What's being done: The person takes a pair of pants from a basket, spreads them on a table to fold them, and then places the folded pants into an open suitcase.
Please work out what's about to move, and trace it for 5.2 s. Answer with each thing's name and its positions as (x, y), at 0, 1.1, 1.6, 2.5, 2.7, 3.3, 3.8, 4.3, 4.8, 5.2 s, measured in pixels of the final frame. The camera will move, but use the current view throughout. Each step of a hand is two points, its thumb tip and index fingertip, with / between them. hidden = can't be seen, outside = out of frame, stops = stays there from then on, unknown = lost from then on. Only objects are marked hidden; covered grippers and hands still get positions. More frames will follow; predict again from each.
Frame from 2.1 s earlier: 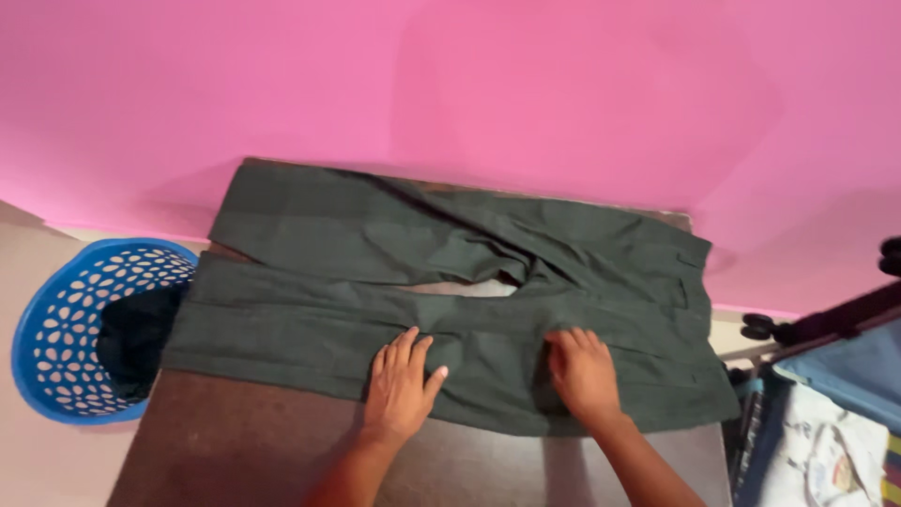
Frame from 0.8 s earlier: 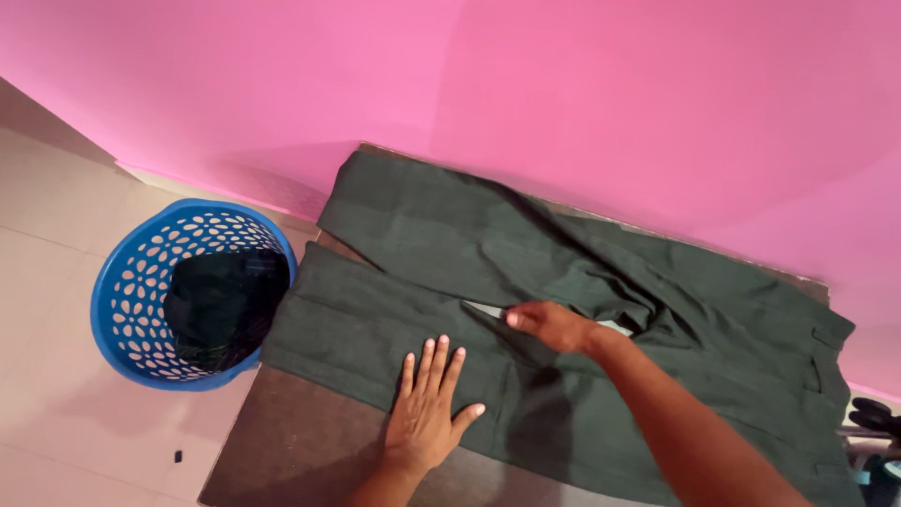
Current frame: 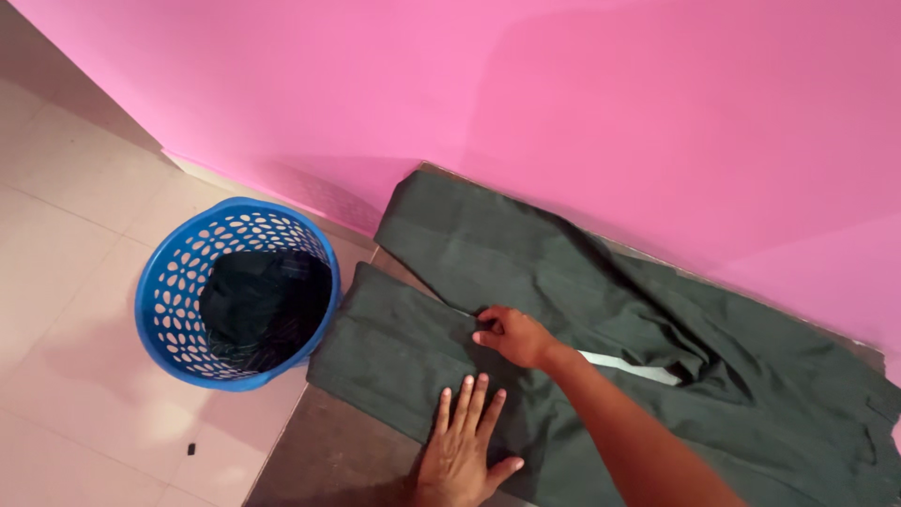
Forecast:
dark green pants: (591, 377) (612, 386) (596, 385) (622, 400) (624, 401) (613, 399) (595, 400) (602, 409) (607, 406) (588, 399)
left hand: (519, 463)/(497, 389) (436, 381)/(394, 324) (514, 395)/(492, 335) (624, 479)/(617, 407) (626, 478)/(620, 401) (615, 414)/(599, 372) (485, 306)/(477, 292) (441, 270)/(423, 277) (424, 266)/(412, 269) (445, 250)/(443, 260)
right hand: (477, 338)/(484, 323) (471, 373)/(489, 324) (655, 444)/(708, 429) outside outside (719, 475)/(756, 450) (702, 426)/(721, 406) (526, 323)/(525, 299) (501, 361)/(502, 352) (487, 258)/(488, 246)

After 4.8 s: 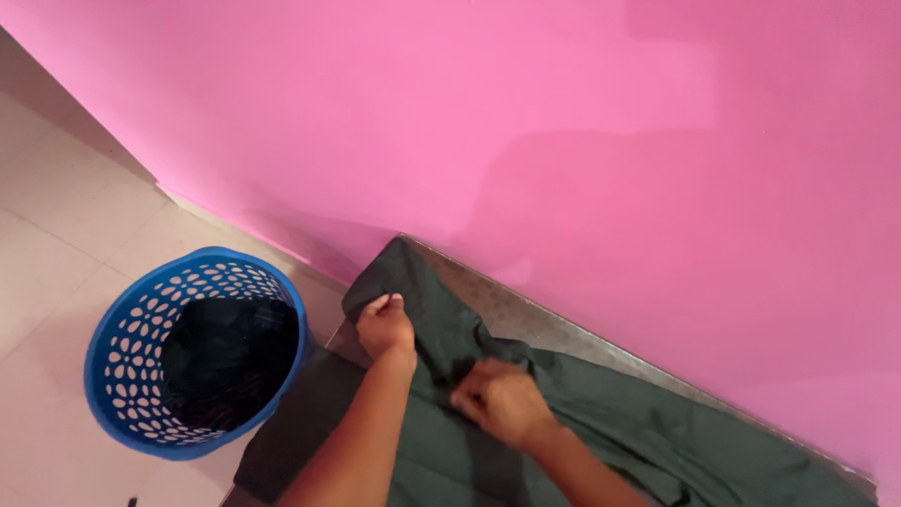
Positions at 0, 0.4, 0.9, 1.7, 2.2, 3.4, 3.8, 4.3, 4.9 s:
dark green pants: (563, 451) (546, 443) (544, 450) (535, 416) (520, 409) (552, 453) (557, 453) (548, 448) (550, 443)
left hand: (398, 295)/(386, 298) (420, 280)/(417, 291) (401, 272)/(412, 287) (359, 260)/(375, 264) (380, 254)/(393, 267) (427, 323)/(418, 308) (474, 352)/(452, 370) (489, 364)/(490, 375) (529, 377)/(509, 378)
right hand: (461, 393)/(464, 385) (459, 292)/(463, 282) (432, 309)/(423, 288) (453, 230)/(438, 226) (413, 253)/(408, 252) (487, 363)/(484, 354) (570, 345)/(573, 330) (596, 368)/(607, 357) (612, 416)/(623, 386)

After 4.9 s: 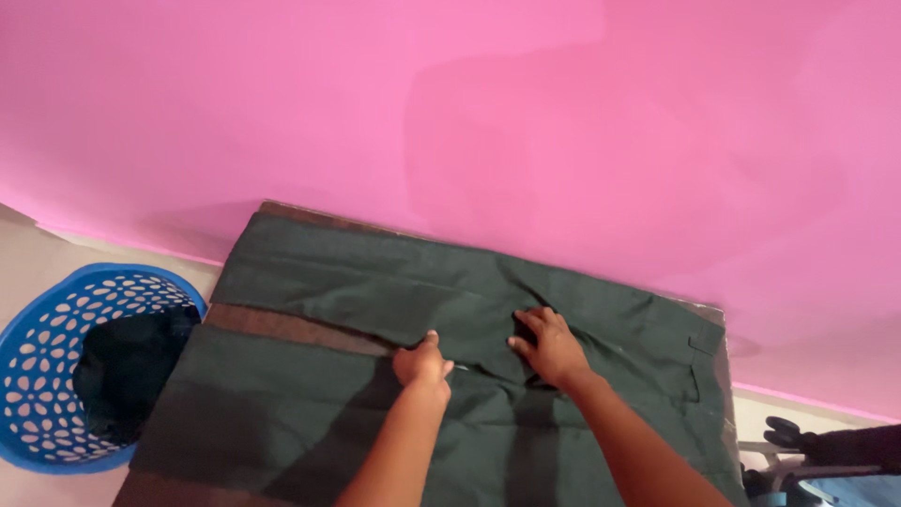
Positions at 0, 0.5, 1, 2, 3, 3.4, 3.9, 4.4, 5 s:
dark green pants: (465, 383) (463, 375) (454, 378) (480, 376) (505, 383) (498, 388) (493, 385) (439, 379) (452, 385)
left hand: (433, 330)/(418, 336) (442, 341)/(436, 351) (540, 365)/(539, 343) (537, 364)/(515, 322) (350, 315)/(354, 324) (290, 313)/(290, 332) (271, 311)/(287, 317) (239, 302)/(231, 301) (221, 350)/(189, 364)
right hand: (512, 340)/(518, 311) (544, 366)/(565, 333) (609, 378)/(632, 350) (611, 359)/(636, 325) (433, 361)/(432, 337) (408, 330)/(409, 319) (358, 282)/(366, 268) (302, 257)/(331, 260) (312, 276)/(311, 254)

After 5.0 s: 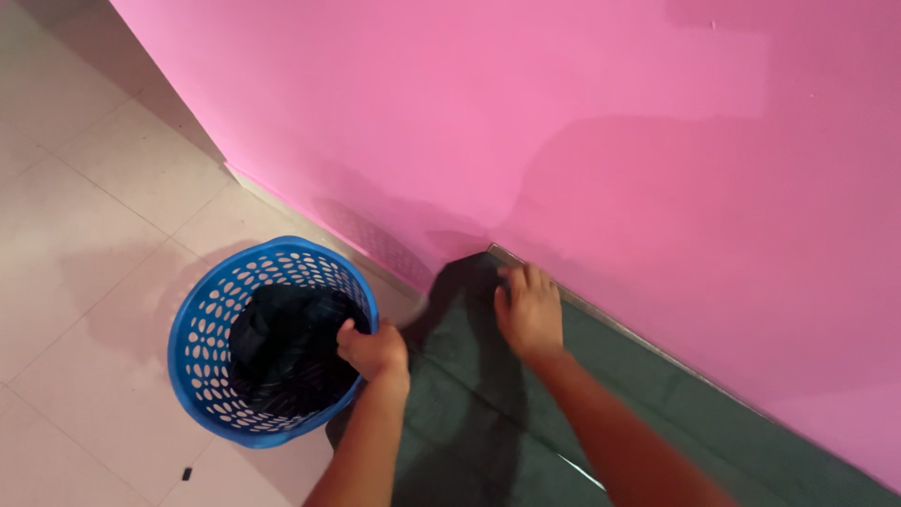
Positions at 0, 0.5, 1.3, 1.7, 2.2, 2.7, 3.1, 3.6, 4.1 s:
dark green pants: (605, 451) (609, 452) (596, 457) (584, 447) (609, 471) (616, 459) (612, 467) (583, 428) (616, 434)
left hand: (387, 319)/(356, 320) (517, 373)/(508, 324) (550, 415)/(549, 362) outside/(633, 463) outside outside/(667, 488) (646, 433)/(651, 406) (634, 350)/(646, 321) (637, 320)/(650, 310)
right hand: (501, 290)/(508, 270) (551, 369)/(576, 345) (628, 450)/(660, 429) outside outside outside outside (827, 491)/(832, 445) (885, 489)/(890, 478)

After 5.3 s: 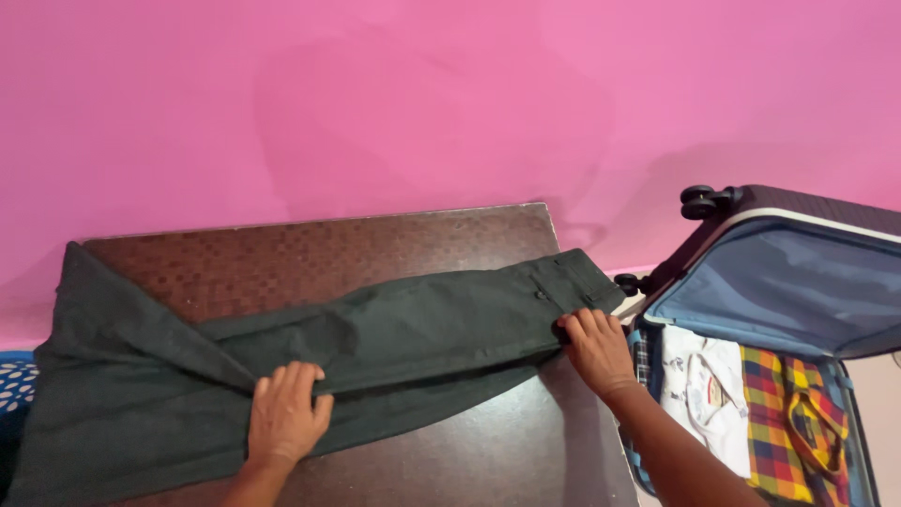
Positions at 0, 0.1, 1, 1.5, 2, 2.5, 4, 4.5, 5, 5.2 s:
dark green pants: (331, 369) (329, 369) (318, 342) (320, 326) (321, 333) (340, 332) (341, 343) (326, 345) (332, 343) (324, 340)
left hand: (326, 392)/(320, 370) (341, 403)/(332, 378) (355, 337)/(328, 304) (386, 332)/(376, 312) (426, 356)/(422, 354) (328, 342)/(315, 329) (196, 367)/(183, 357) (142, 311)/(123, 319) (128, 329)/(127, 328) (58, 332)/(72, 329)
right hand: (570, 342)/(561, 323) (570, 353)/(558, 331) (525, 332)/(541, 297) (540, 302)/(571, 274) (570, 296)/(597, 299) (577, 306)/(604, 307) (268, 308)/(278, 274) (228, 346)/(219, 336) (193, 355)/(197, 342) (192, 313)/(190, 293)

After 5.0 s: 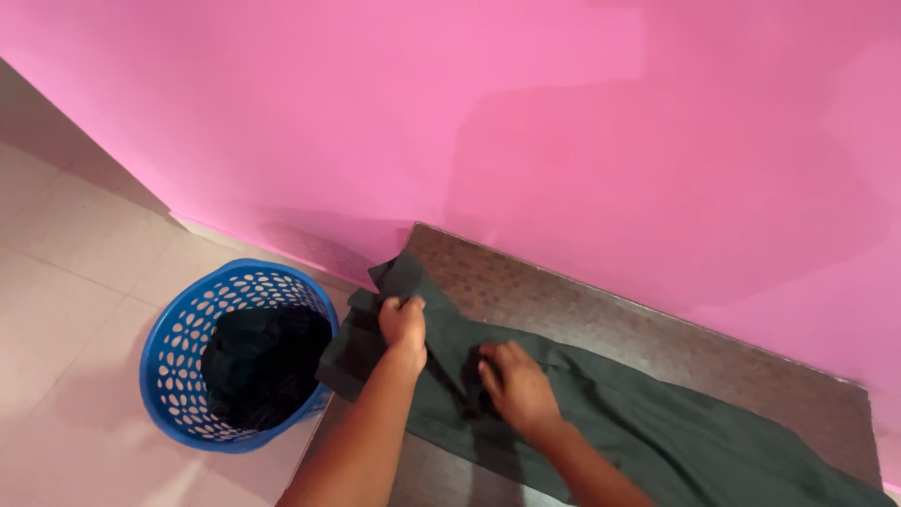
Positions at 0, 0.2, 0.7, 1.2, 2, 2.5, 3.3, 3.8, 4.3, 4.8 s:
dark green pants: (598, 425) (601, 423) (577, 432) (579, 433) (569, 432) (587, 424) (583, 427) (582, 417) (574, 413) (576, 429)
left hand: (420, 300)/(412, 295) (392, 286)/(392, 283) (358, 348)/(335, 354) (347, 386)/(314, 410) (401, 386)/(386, 372) (390, 371)/(380, 342) (387, 293)/(343, 263) (377, 313)/(381, 303) (353, 276)/(339, 268) (428, 327)/(400, 288)
right hand: (483, 367)/(485, 354) (487, 324)/(491, 304) (469, 329)/(471, 305) (451, 338)/(463, 317) (440, 313)/(442, 298) (427, 356)/(433, 320) (476, 389)/(488, 358) (416, 337)/(414, 299) (409, 348)/(402, 323) (459, 373)/(469, 340)

